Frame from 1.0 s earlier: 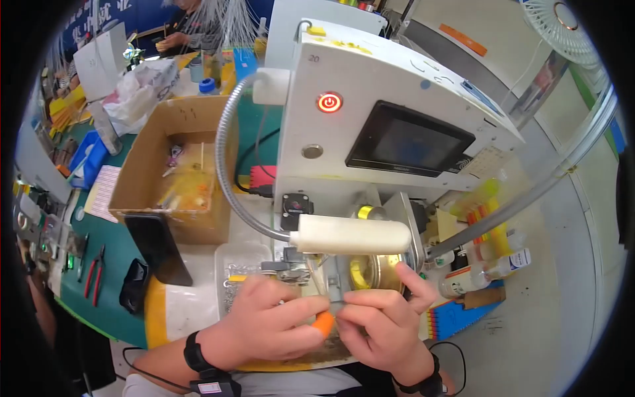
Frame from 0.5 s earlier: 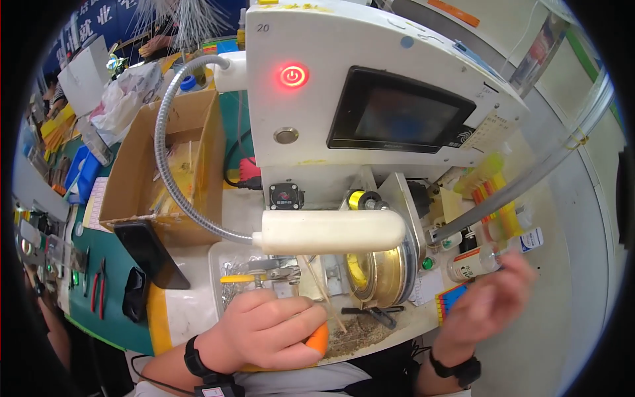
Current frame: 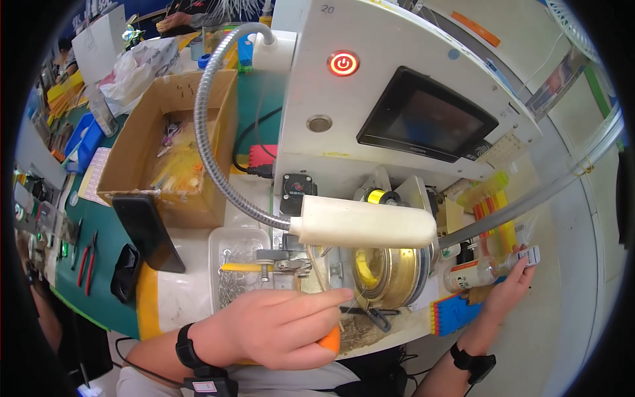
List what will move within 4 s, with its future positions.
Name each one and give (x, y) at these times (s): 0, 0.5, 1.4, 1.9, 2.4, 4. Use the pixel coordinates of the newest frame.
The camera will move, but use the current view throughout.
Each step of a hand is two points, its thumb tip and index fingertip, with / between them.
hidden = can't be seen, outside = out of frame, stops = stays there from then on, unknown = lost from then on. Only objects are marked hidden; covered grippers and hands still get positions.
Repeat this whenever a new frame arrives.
small white glue bottle with nozzle: (522, 259) (478, 334) (396, 355) (390, 350) (404, 354) (523, 259)
left hand: (324, 334)/(323, 335) (312, 335)/(326, 318) (334, 350)/(340, 316) (330, 342)/(325, 336) (332, 344)/(318, 344) (315, 331)/(313, 332)
right hand: (527, 259)/(526, 246) (509, 343)/(501, 307) (408, 336)/(425, 342) (405, 371)/(431, 350) (429, 393)/(462, 356) (364, 325)/(371, 314)

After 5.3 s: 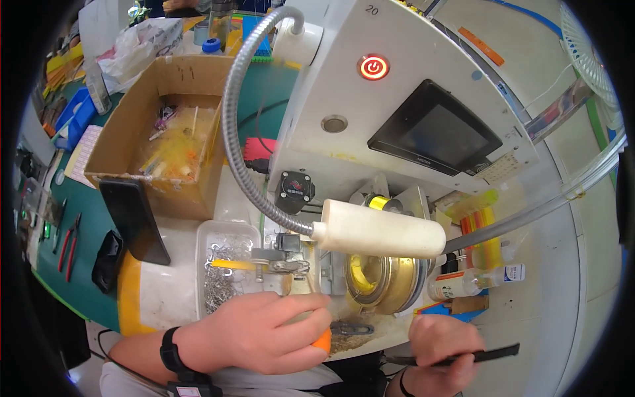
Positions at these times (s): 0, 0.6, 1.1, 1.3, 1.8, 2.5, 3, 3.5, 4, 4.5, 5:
long flat black blade tool: (456, 358) (408, 317) (406, 321) (400, 334) (430, 365) (359, 313) stops
left hand: (307, 338)/(299, 343) (308, 345)/(304, 348) (309, 345)/(307, 349) (310, 346)/(309, 349) (312, 343)/(314, 344) (296, 301)/(307, 302) (325, 261)/(328, 251) (298, 300)/(317, 288) (350, 368)/(355, 343) (343, 364)/(341, 360) (335, 373)/(327, 367)
right hand: (457, 369)/(420, 351) (365, 323)/(366, 308) (363, 329)/(367, 317) (351, 338)/(360, 317) (392, 383)/(392, 342) (386, 294)/(393, 286) (354, 258)/(345, 242) (409, 319)/(402, 321) (379, 357)/(379, 358) (382, 344)/(382, 348) (455, 272)/(447, 265)

